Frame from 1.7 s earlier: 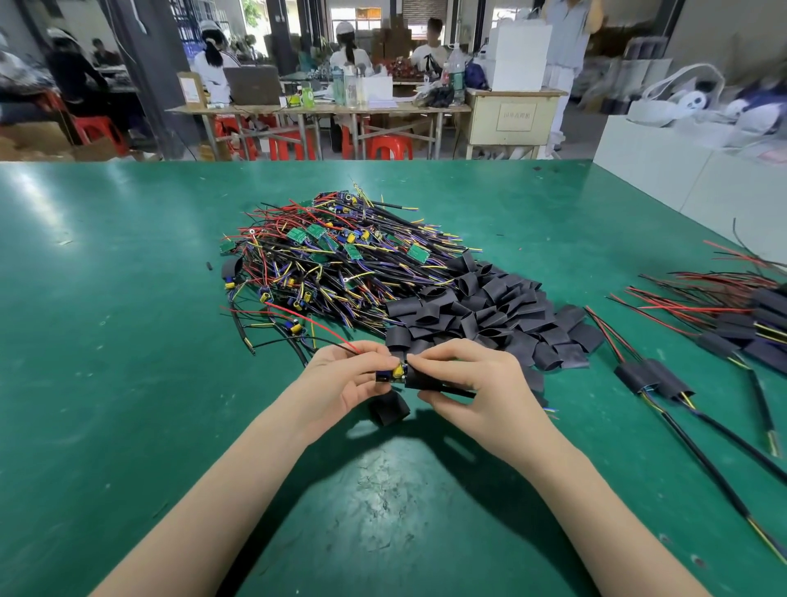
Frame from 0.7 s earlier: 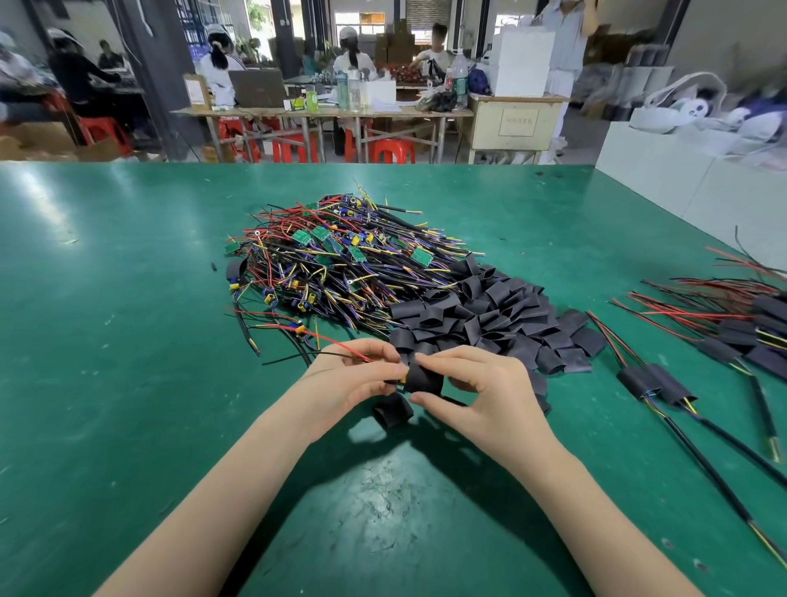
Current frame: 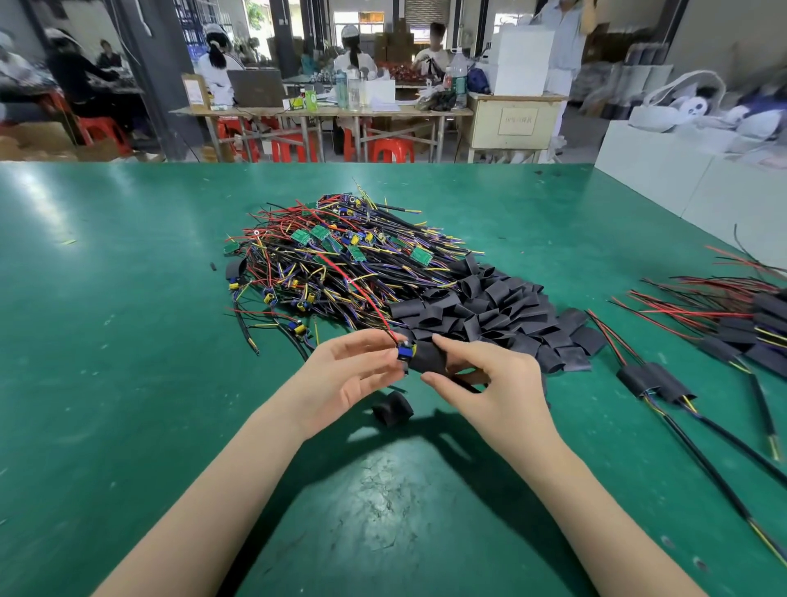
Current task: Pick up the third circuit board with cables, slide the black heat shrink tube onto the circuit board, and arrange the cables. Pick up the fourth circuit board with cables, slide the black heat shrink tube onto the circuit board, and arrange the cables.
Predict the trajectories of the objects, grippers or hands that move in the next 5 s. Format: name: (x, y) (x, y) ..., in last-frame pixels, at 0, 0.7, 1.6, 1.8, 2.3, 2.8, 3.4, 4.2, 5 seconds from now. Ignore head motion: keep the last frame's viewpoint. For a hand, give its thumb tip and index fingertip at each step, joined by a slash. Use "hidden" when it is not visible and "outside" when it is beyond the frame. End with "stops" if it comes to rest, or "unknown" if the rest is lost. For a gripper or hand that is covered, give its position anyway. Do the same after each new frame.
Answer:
small circuit board with cables: (412, 353) (413, 366) (619, 374) (629, 368) (635, 372) stops
black heat shrink tube: (427, 357) (421, 370) (618, 374) (628, 367) stops
small circuit board with cables: (321, 233) (321, 233) (321, 233) (321, 233) (321, 233) (316, 236) (311, 238) (335, 290) (332, 333)
black heat shrink tube: hidden hidden hidden hidden hidden (518, 365) (517, 360) (483, 356) (484, 354)
left hand: (397, 357)/(405, 340) (409, 362)/(436, 366) (384, 337)/(413, 331) (376, 334)/(407, 328) (339, 322)/(351, 309) (319, 256)/(315, 224) (313, 258)/(305, 243) (335, 267)/(357, 269) (344, 325)/(357, 313)
right hand: (425, 374)/(430, 336) (412, 387)/(414, 355) (607, 380)/(620, 375) (625, 374)/(633, 372) (510, 387)/(520, 370) (504, 371)/(518, 359) (500, 364)/(514, 352) (479, 371)/(477, 344) (481, 366)/(480, 346)

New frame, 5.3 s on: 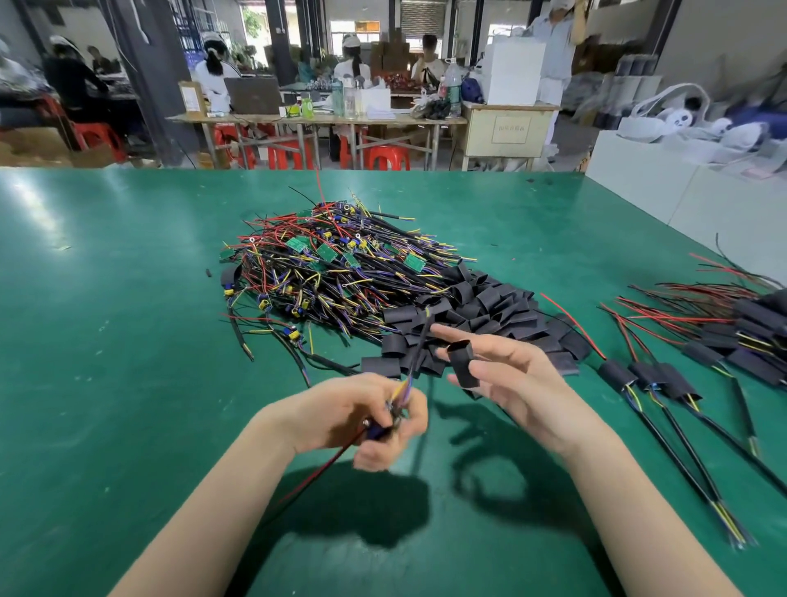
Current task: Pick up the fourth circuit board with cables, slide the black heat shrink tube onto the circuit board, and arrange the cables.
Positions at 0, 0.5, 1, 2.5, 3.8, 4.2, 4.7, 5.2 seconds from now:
small circuit board with cables: (384, 422) (387, 405) (319, 361) (383, 386) (407, 375) (411, 369) stops
black heat shrink tube: (462, 364) (476, 343) (490, 345) (443, 366) (429, 382) (436, 374) (428, 372) (423, 371)
left hand: (389, 428)/(406, 432) (422, 374)/(417, 405) (353, 340)/(361, 343) (412, 414)/(413, 358) (406, 385)/(412, 366) (400, 383)/(409, 358) (398, 379)/(402, 348) (400, 376)/(394, 347)
right hand: (456, 378)/(451, 354) (482, 350)/(467, 333) (483, 358)/(484, 333) (441, 382)/(435, 357) (432, 395)/(420, 368) (434, 387)/(425, 357) (424, 385)/(424, 347) (421, 388)/(419, 346)

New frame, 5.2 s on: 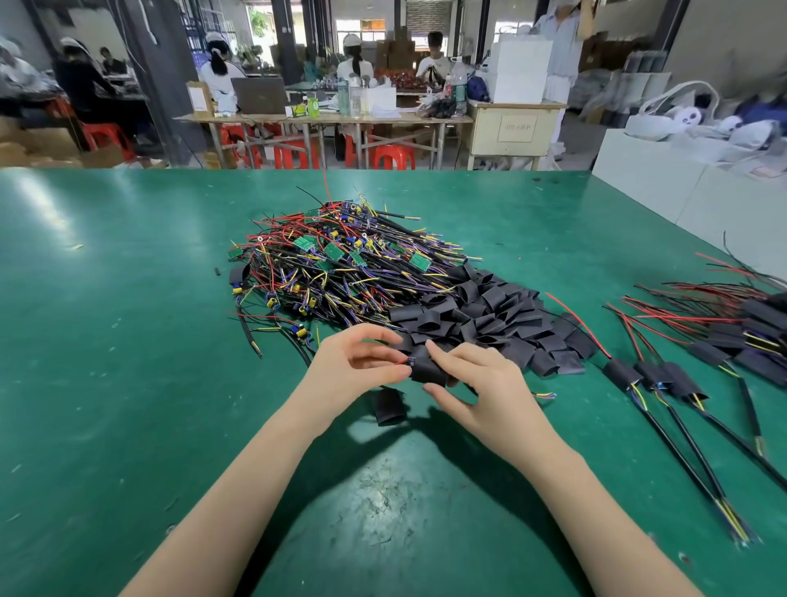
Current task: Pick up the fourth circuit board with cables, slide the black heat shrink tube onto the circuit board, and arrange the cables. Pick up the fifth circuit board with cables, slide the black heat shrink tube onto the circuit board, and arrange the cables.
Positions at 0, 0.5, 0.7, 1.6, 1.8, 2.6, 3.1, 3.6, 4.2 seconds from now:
small circuit board with cables: (422, 368) (425, 373) (429, 377) (621, 372) stops
black heat shrink tube: (429, 368) (431, 374) (432, 378) (617, 369) stops
small circuit board with cables: hidden hidden hidden hidden hidden hidden hidden (348, 255) (311, 208)
black heat shrink tube: hidden hidden hidden (518, 399) (518, 399) (517, 387) (484, 385) (483, 387) (488, 369)
left hand: (406, 373)/(401, 345) (406, 378)/(403, 355) (409, 380)/(406, 359) (388, 350)/(397, 343) (382, 345)/(393, 339) (318, 269)/(316, 248) (334, 265)/(332, 247) (352, 272)/(362, 252) (313, 199)/(324, 193)
right hand: (427, 385)/(425, 344) (433, 391)/(429, 353) (428, 392)/(422, 354) (640, 369)/(671, 361) (612, 341)/(634, 328) (505, 402)/(518, 386) (473, 403)/(481, 380) (472, 402)/(480, 380) (477, 384)/(478, 361)

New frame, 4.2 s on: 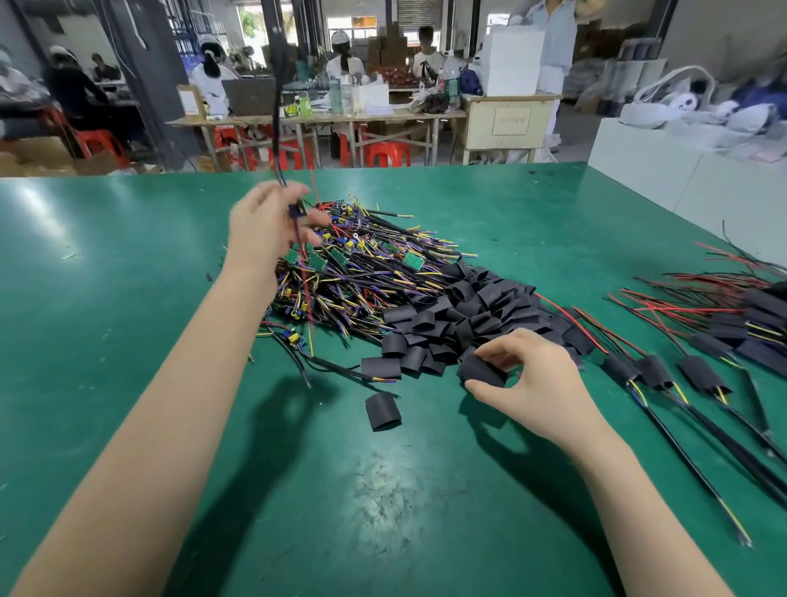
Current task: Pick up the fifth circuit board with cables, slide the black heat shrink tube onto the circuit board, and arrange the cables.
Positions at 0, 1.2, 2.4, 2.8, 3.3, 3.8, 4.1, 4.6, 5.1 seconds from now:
small circuit board with cables: (296, 211) (319, 355) (413, 368) (414, 371) (416, 382) (417, 383) (423, 379) (428, 391) (533, 335)
black heat shrink tube: (482, 370) (478, 356) (448, 370) (449, 377) (449, 384) (441, 388) (439, 384) (433, 393) (534, 337)
left hand: (298, 201)/(309, 194) (344, 323)/(339, 354) (396, 381)/(408, 359) (400, 377)/(413, 356) (404, 383)/(415, 368) (403, 385)/(418, 368) (410, 385)/(413, 348) (405, 387)/(405, 380) (365, 336)/(374, 329)
right hand: (472, 386)/(473, 361) (474, 368)/(477, 341) (445, 387)/(442, 354) (445, 394)/(440, 363) (446, 399)/(441, 372) (440, 403)/(433, 377) (437, 398)/(430, 370) (428, 407)/(421, 379) (528, 347)/(527, 326)

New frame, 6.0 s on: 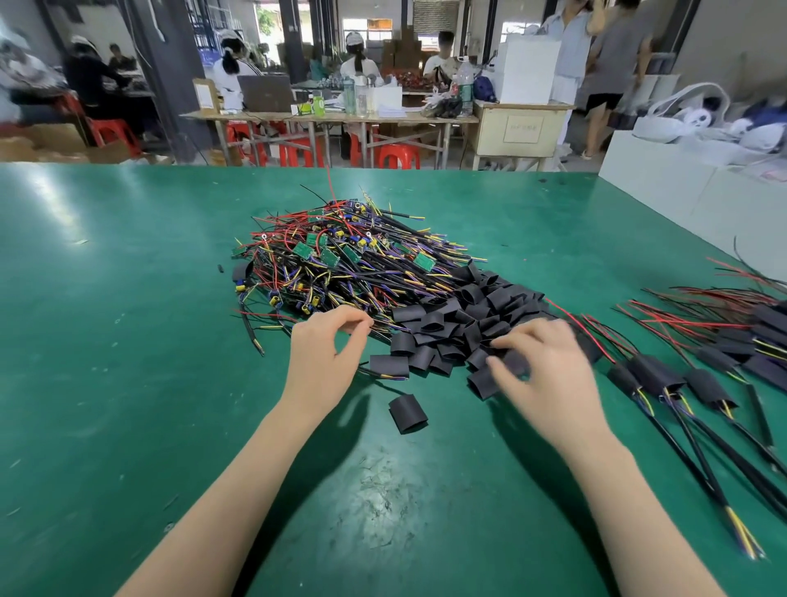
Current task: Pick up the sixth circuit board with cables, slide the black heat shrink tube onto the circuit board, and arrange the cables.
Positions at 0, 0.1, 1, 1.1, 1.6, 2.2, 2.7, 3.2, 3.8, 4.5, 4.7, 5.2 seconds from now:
small circuit board with cables: hidden hidden (324, 273) (324, 273) (295, 216) (330, 345) (309, 325) (329, 336) (323, 338) (350, 355) (389, 366) (415, 385)
black heat shrink tube: (483, 383) (486, 383) (484, 394) (484, 394) (489, 379) (487, 379) (490, 362) (494, 354) (489, 353) (472, 375) (451, 378) (444, 382)
left hand: (364, 324)/(371, 327) (348, 324)/(359, 320) (317, 274)/(320, 264) (320, 276)/(322, 266) (298, 211)/(281, 207) (338, 347)/(332, 336) (331, 319)/(341, 330) (364, 332)/(355, 354) (353, 330)/(344, 354) (376, 339)/(380, 360) (400, 357)/(414, 360) (412, 396)/(418, 374)
right hand: (495, 361)/(497, 348) (477, 383)/(473, 367) (481, 406)/(473, 385) (481, 405)/(473, 383) (483, 392)/(474, 368) (481, 391)/(473, 366) (491, 375)/(492, 352) (492, 366)/(492, 347) (486, 367)/(484, 340) (469, 388)/(469, 366) (448, 393)/(447, 370) (444, 398)/(438, 372)

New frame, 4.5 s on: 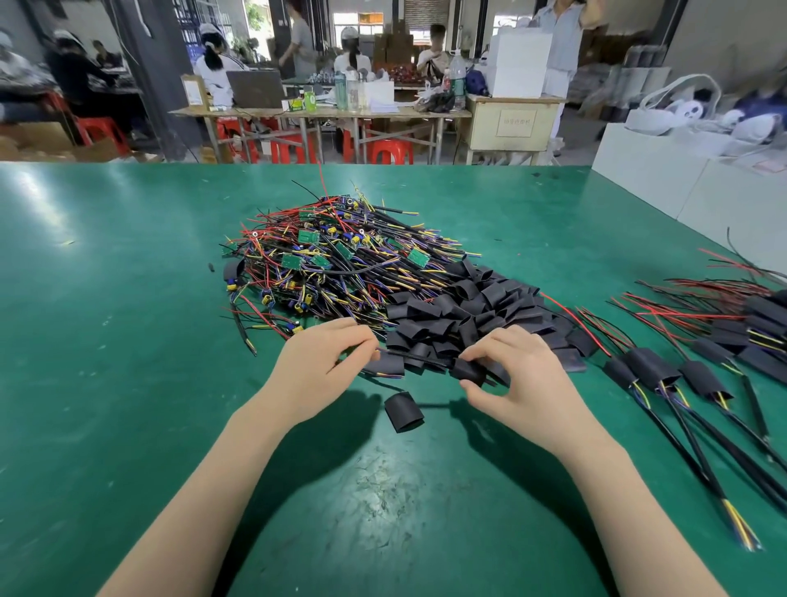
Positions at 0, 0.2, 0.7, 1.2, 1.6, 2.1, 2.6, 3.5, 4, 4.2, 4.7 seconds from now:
small circuit board with cables: (344, 353) (384, 364) (411, 383) (415, 381) (415, 384) (418, 377) (422, 374) (429, 375) (425, 377) (424, 378) (427, 369)
black heat shrink tube: (469, 372) (447, 375) (440, 379) (439, 382) (435, 389) (438, 381) (432, 376) (439, 377) (434, 377) (432, 380) (437, 370)
left hand: (371, 337)/(374, 358) (395, 355)/(409, 357) (408, 394)/(414, 371) (419, 394)/(417, 373) (410, 393)/(412, 373) (405, 390)/(417, 365) (406, 384)/(416, 361) (413, 386)/(419, 366) (410, 383)/(419, 364) (411, 384)/(417, 366) (406, 378)/(414, 358)
right hand: (465, 384)/(464, 363) (444, 390)/(443, 367) (440, 395)/(433, 369) (438, 399)/(430, 370) (430, 403)/(424, 377) (437, 395)/(425, 367) (431, 392)/(429, 356) (438, 392)/(440, 362) (433, 389)/(437, 364) (427, 392)/(433, 366) (429, 381)/(437, 372)

